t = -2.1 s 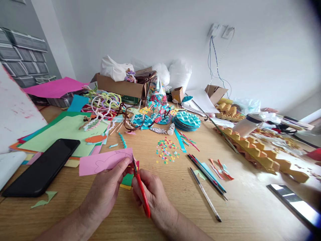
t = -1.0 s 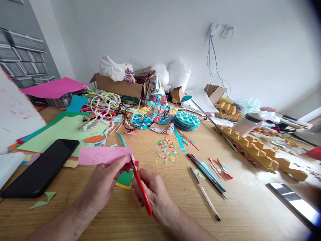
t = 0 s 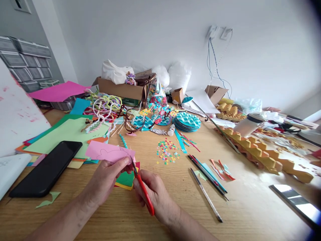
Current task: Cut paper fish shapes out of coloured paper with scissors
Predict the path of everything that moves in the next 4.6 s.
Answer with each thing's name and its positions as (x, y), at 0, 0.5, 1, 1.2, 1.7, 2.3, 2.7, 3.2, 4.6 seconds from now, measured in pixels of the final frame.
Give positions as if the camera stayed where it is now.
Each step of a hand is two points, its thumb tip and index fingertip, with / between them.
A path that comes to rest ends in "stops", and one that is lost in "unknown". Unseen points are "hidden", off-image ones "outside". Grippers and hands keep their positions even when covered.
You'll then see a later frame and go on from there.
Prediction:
left hand: (132, 158)/(133, 162) (132, 158)/(132, 162) (132, 158)/(131, 161) (132, 158)/(132, 162) (131, 158)/(131, 161) (128, 156)/(128, 164) stops

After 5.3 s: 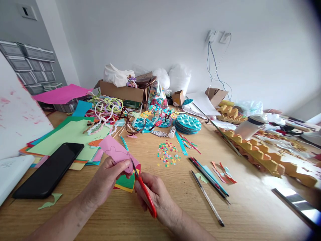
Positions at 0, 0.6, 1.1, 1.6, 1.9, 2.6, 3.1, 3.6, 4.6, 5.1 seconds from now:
pink paper with fish outline: (117, 152) (118, 151) (118, 152) (118, 152) (117, 153) (121, 158) (121, 159) (121, 159) (121, 159) (120, 156)
left hand: (132, 161)/(128, 169) (131, 161)/(128, 166) (130, 161)/(127, 168) (128, 157)/(125, 161) (129, 157)/(121, 174) (133, 162)/(129, 174) (135, 162)/(131, 172) (135, 163)/(131, 173) (133, 162)/(128, 173) (132, 161)/(128, 170)
right hand: (134, 178)/(139, 195) (132, 181)/(140, 195) (130, 183)/(139, 195) (130, 184)/(143, 197) (131, 182)/(139, 197) (134, 179)/(135, 196) (135, 178)/(135, 194) (135, 177)/(134, 195) (135, 178)/(138, 196) (133, 179)/(138, 196)

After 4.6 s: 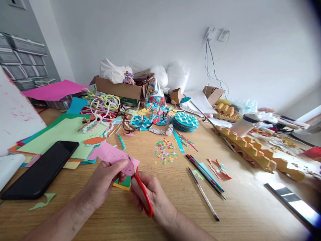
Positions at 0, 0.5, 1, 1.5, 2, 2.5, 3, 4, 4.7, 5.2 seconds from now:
red-handled scissors: (140, 185) (140, 185) (140, 185) (140, 185) (140, 186) (139, 185) (139, 186) (164, 167) (242, 182) (237, 175)
left hand: (129, 160)/(124, 171) (128, 159)/(124, 168) (128, 160)/(124, 167) (129, 161)/(125, 167) (128, 161)/(124, 169) (129, 162)/(124, 172) (128, 161)/(126, 168) (129, 156)/(127, 164) stops
right hand: (131, 176)/(134, 195) (129, 177)/(134, 194) (130, 178)/(134, 196) (130, 177)/(134, 194) (129, 179)/(135, 196) (127, 180)/(133, 195) (127, 179)/(134, 194) (159, 157)/(158, 178) (241, 170)/(235, 182) (235, 163)/(222, 172)

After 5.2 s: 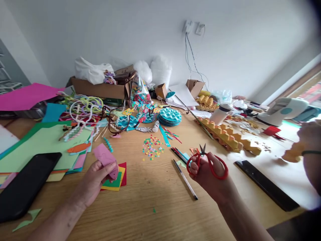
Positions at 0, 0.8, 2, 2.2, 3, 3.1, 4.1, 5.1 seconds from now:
red-handled scissors: (206, 161) (138, 157) (134, 150) (134, 150) (132, 148) (131, 147) (120, 185) (120, 185)
pink paper with fish outline: (106, 159) (114, 160) (115, 153) (115, 154) (113, 155) (113, 156) (101, 152) (101, 153)
left hand: (118, 163)/(114, 168) (119, 165)/(115, 170) (115, 164)/(115, 167) (113, 161)/(113, 165) (115, 163)/(112, 170) (116, 164)/(114, 168) (108, 160)/(108, 160) (109, 162)/(109, 162)
right hand: (205, 151)/(196, 160) (125, 163)/(130, 161) (120, 153)/(125, 152) (122, 153)/(127, 152) (118, 155)/(122, 151) (119, 156)/(124, 151) (106, 180)/(118, 189) (107, 181)/(119, 191)

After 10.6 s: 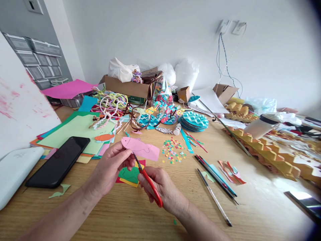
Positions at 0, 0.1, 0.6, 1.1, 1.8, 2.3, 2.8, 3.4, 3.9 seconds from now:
pink paper with fish outline: (140, 149) (140, 149) (141, 150) (140, 150) (137, 145) (136, 146) (132, 149) stops
left hand: (135, 150)/(137, 150) (135, 150)/(137, 150) (136, 151)/(138, 151) (134, 149)/(136, 150) (135, 149)/(132, 149) (138, 154)/(133, 158) stops
right hand: (136, 174)/(144, 189) (136, 174)/(143, 190) (137, 174)/(144, 189) (136, 175)/(147, 187) (136, 174)/(146, 187) (143, 169)/(143, 186) (143, 170)/(142, 188) stops

